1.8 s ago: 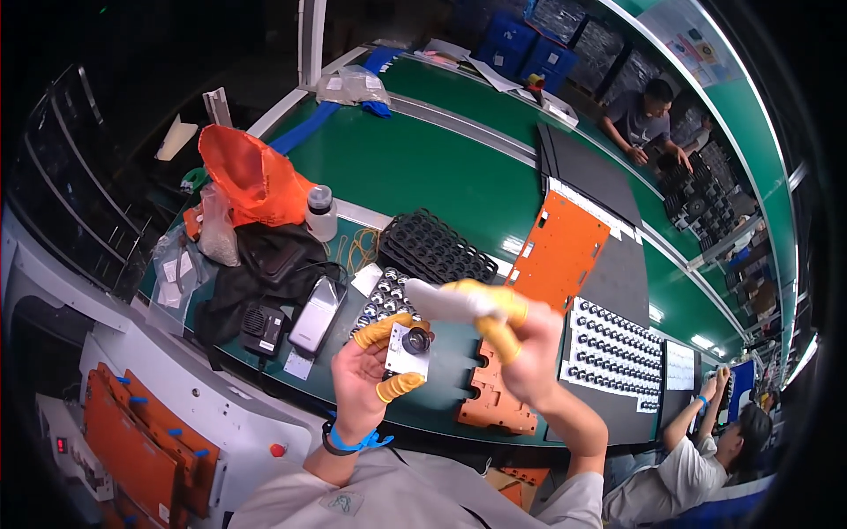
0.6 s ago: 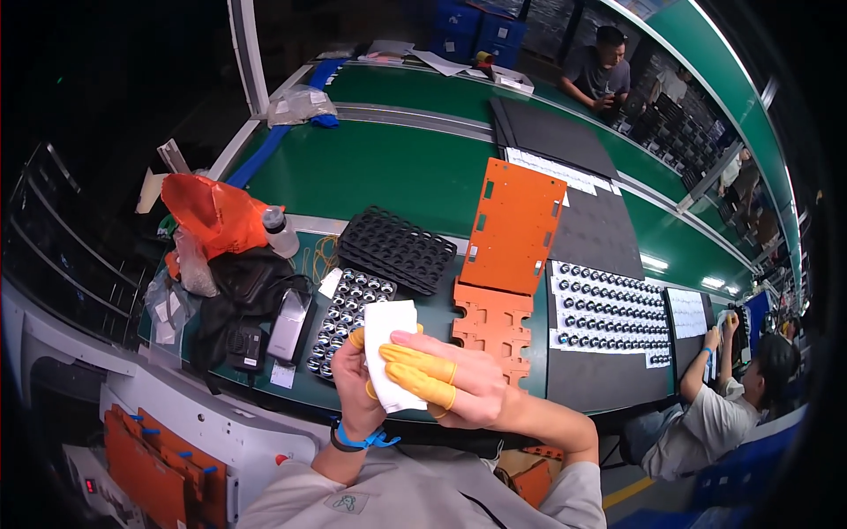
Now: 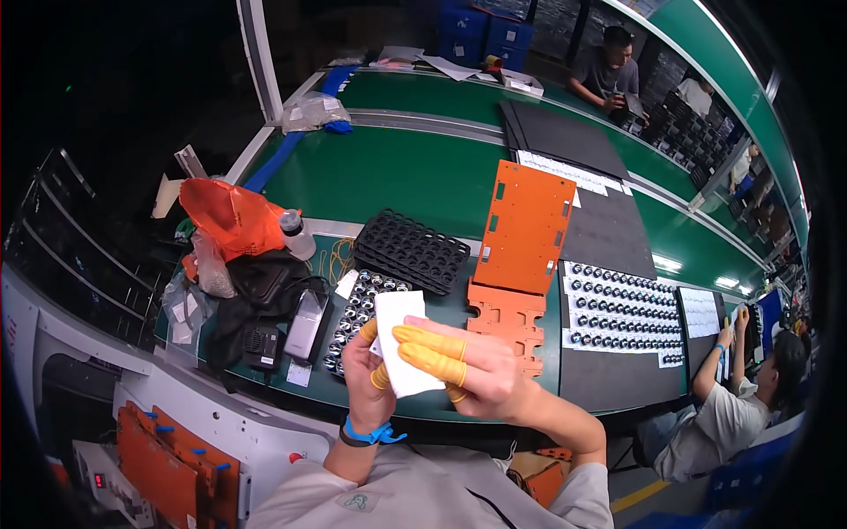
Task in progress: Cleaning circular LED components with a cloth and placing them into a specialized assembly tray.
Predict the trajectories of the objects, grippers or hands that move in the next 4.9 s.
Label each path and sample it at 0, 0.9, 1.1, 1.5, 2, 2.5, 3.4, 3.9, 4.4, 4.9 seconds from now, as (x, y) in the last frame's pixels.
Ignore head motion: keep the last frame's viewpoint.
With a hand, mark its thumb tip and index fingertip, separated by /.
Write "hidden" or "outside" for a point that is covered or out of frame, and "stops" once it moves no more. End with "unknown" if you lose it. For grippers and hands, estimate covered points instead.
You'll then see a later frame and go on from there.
white cleaning cloth: (404, 341) (428, 356) (429, 366) (433, 366) (465, 346) (507, 283) (501, 286) (478, 341) (444, 341) (443, 339)
square LED module with round lens: hidden (410, 360) (419, 363) (437, 367) (458, 371) (450, 368) (451, 387) (454, 353) hidden hidden
left hand: (396, 365)/(393, 315) (419, 380)/(407, 329) (425, 374)/(407, 327) (435, 374)/(420, 329) (463, 388)/(445, 328) (455, 402)/(442, 333) (456, 427)/(439, 363) (461, 376)/(442, 324) (436, 358)/(434, 321) (422, 353)/(429, 315)
right hand: (436, 369)/(405, 347) (459, 381)/(436, 359) (460, 383)/(436, 365) (461, 381)/(443, 361) (486, 347)/(476, 324) (538, 276)/(516, 271) (529, 278)/(510, 273) (494, 349)/(483, 328) (456, 364)/(448, 343) (451, 364)/(445, 339)

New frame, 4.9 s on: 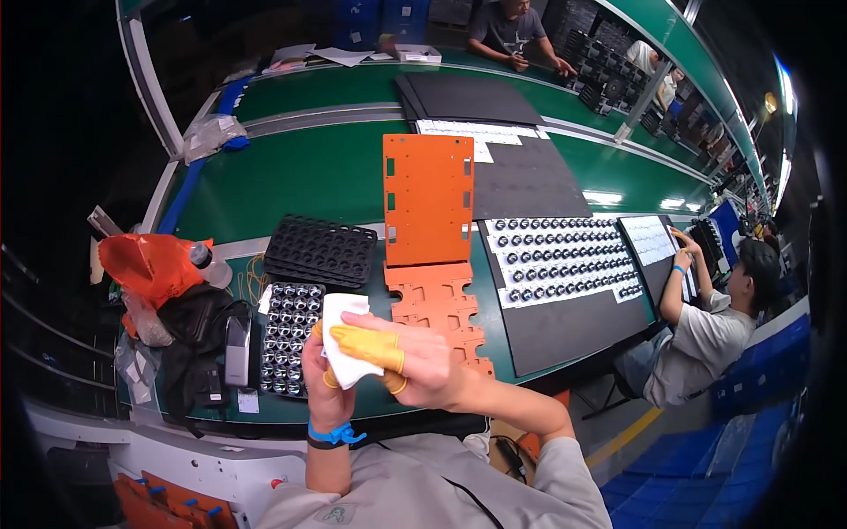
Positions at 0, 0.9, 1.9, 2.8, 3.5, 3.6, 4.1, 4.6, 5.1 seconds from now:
white cleaning cloth: (348, 339) (347, 343) (391, 282) (363, 309) (422, 282) (449, 265) (494, 248) (365, 352) (302, 304)
square LED module with round lens: hidden hidden (348, 332) (356, 329) (361, 341) (359, 355) (361, 376) (343, 371) (326, 366)
left hand: (333, 358)/(340, 315) (342, 363)/(333, 312) (349, 352)/(338, 306) (370, 347)/(342, 307) (372, 368)/(346, 311) (372, 383)/(340, 318) (382, 416)/(335, 348) (377, 374)/(343, 327) (338, 390)/(304, 342)
right hand: (368, 361)/(346, 340) (373, 356)/(353, 335) (401, 287)/(390, 256) (384, 320)/(367, 291) (462, 265)/(437, 254) (488, 250)/(466, 238) (528, 242)/(510, 227) (391, 369)/(371, 351) (300, 284)/(288, 280)

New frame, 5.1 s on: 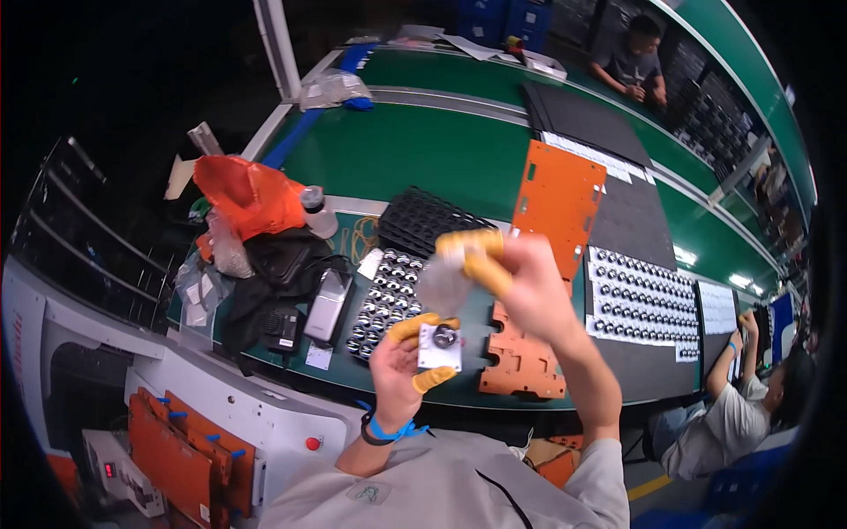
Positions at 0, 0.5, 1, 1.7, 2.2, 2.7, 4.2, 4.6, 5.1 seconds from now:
white cleaning cloth: (446, 279) (317, 197) (323, 202) (323, 200) (357, 206) (362, 277) (388, 280) (466, 232) (370, 249)
square LED module with round lens: (441, 345) (306, 348) (293, 326) (293, 309) (329, 298) (363, 300) (373, 315) (355, 338) (334, 345)
left hand: (448, 371)/(422, 315) (313, 371)/(292, 321) (294, 343)/(283, 303) (290, 323)/(286, 287) (335, 317)/(321, 274) (374, 309)/(354, 272) (384, 347)/(354, 288) (355, 351)/(338, 313) (348, 392)/(320, 319)
right hand: (452, 259)/(436, 252) (322, 212)/(325, 205) (333, 218)/(318, 204) (329, 217)/(322, 209) (358, 184)/(350, 191) (379, 301)/(361, 276) (415, 294)/(397, 271) (491, 220)/(478, 201) (372, 224)/(374, 219)

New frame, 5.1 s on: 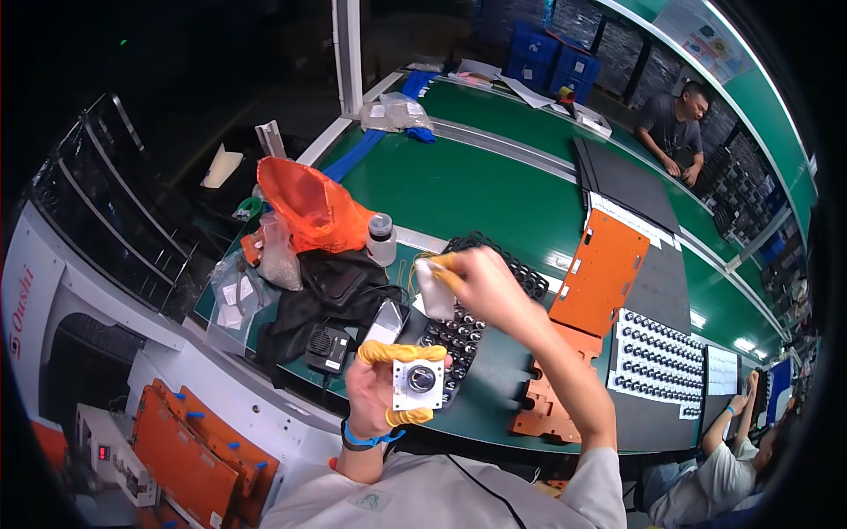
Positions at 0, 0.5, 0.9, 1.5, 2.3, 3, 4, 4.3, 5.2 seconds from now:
white cleaning cloth: (434, 288) (382, 227) stops
square LED module with round lens: (418, 382) (426, 404) (434, 383) (474, 364) (596, 422) (652, 426) (677, 416) (685, 416) hidden
left hand: (428, 426)/(404, 356) (428, 444)/(415, 377) (442, 417)/(425, 350) (482, 388)/(462, 334) (585, 436)/(592, 402) (576, 425)/(585, 408) (575, 421)/(580, 405) (574, 425)/(580, 408) (566, 417)/(573, 403)
right hand: (445, 266)/(445, 261) (380, 248)/(380, 234) (392, 266)/(383, 240) (482, 396)/(505, 345) (596, 430)/(606, 426) (653, 429)/(660, 426) (672, 410)/(682, 411) (680, 410)/(689, 408) (601, 223)/(627, 233)

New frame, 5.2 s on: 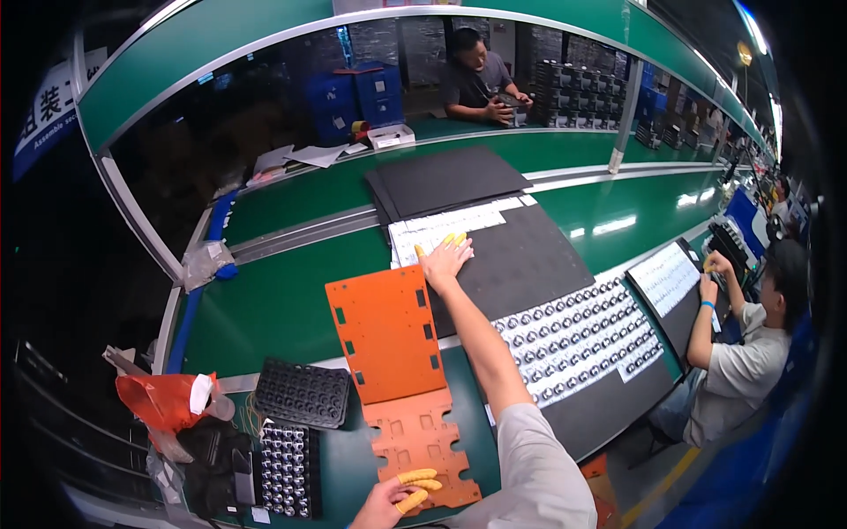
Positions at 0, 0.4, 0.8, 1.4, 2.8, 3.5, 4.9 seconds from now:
white square LED board: hidden hidden hidden (444, 287) (468, 325) (473, 393) hidden
white square LED board: hidden hidden hidden hidden (475, 279) (477, 280) (472, 390)
white square LED board: hidden hidden hidden hidden (461, 271) (461, 271) (471, 379)
white square LED board: hidden (464, 249) (487, 258) (489, 268) stops
white square LED board: hidden (453, 238) (473, 246) (471, 259) stops
left hand: (426, 492)/(433, 471) (427, 480)/(433, 459) (439, 481)/(446, 458) (477, 421)/(490, 413) (447, 358)/(485, 362) (467, 368)/(490, 374) (451, 357)/(483, 361)
right hand: (418, 246)/(455, 233) (422, 244)/(449, 240) (442, 261)/(468, 245) (446, 278)/(444, 276) (465, 319)/(464, 315) (475, 279)/(476, 277) (459, 367)/(461, 358)

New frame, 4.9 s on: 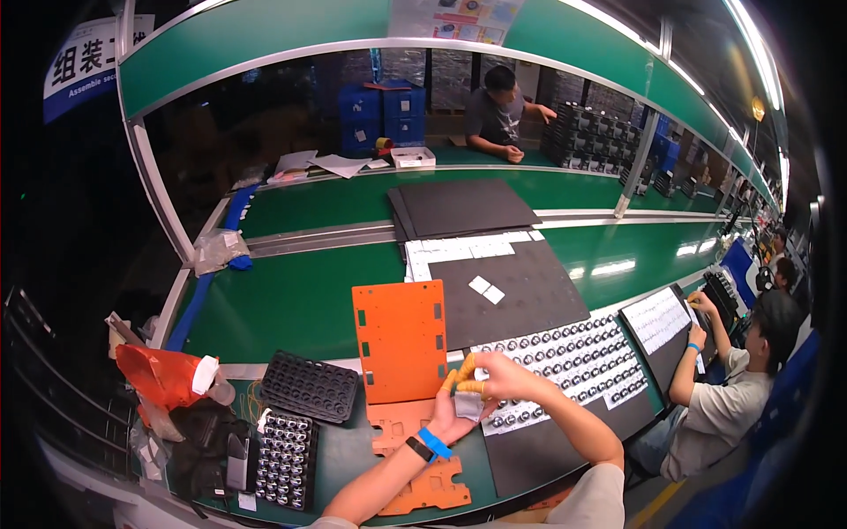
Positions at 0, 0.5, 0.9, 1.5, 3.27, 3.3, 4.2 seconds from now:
white square LED board: (470, 393) (469, 413) hidden hidden hidden hidden hidden
white square LED board: (494, 295) (491, 295) (470, 412) (471, 413) hidden hidden hidden
white square LED board: (479, 284) (479, 284) (479, 284) (470, 279) (353, 526) (353, 526) (359, 509)
round LED lens: hidden hidden hidden hidden (306, 475) (306, 474) (365, 504)
left hand: (452, 371)/(481, 378) (476, 388)/(490, 398) (464, 379)/(492, 389) (482, 389)/(488, 401) (340, 523)/(361, 516) (340, 525)/(361, 517) (365, 519)/(349, 486)
right hand: (461, 380)/(463, 373) (488, 288)/(493, 286) (474, 354)/(475, 349) (472, 281)/(475, 276) (302, 480)/(317, 471) (302, 480)/(316, 471) (377, 512)/(364, 493)

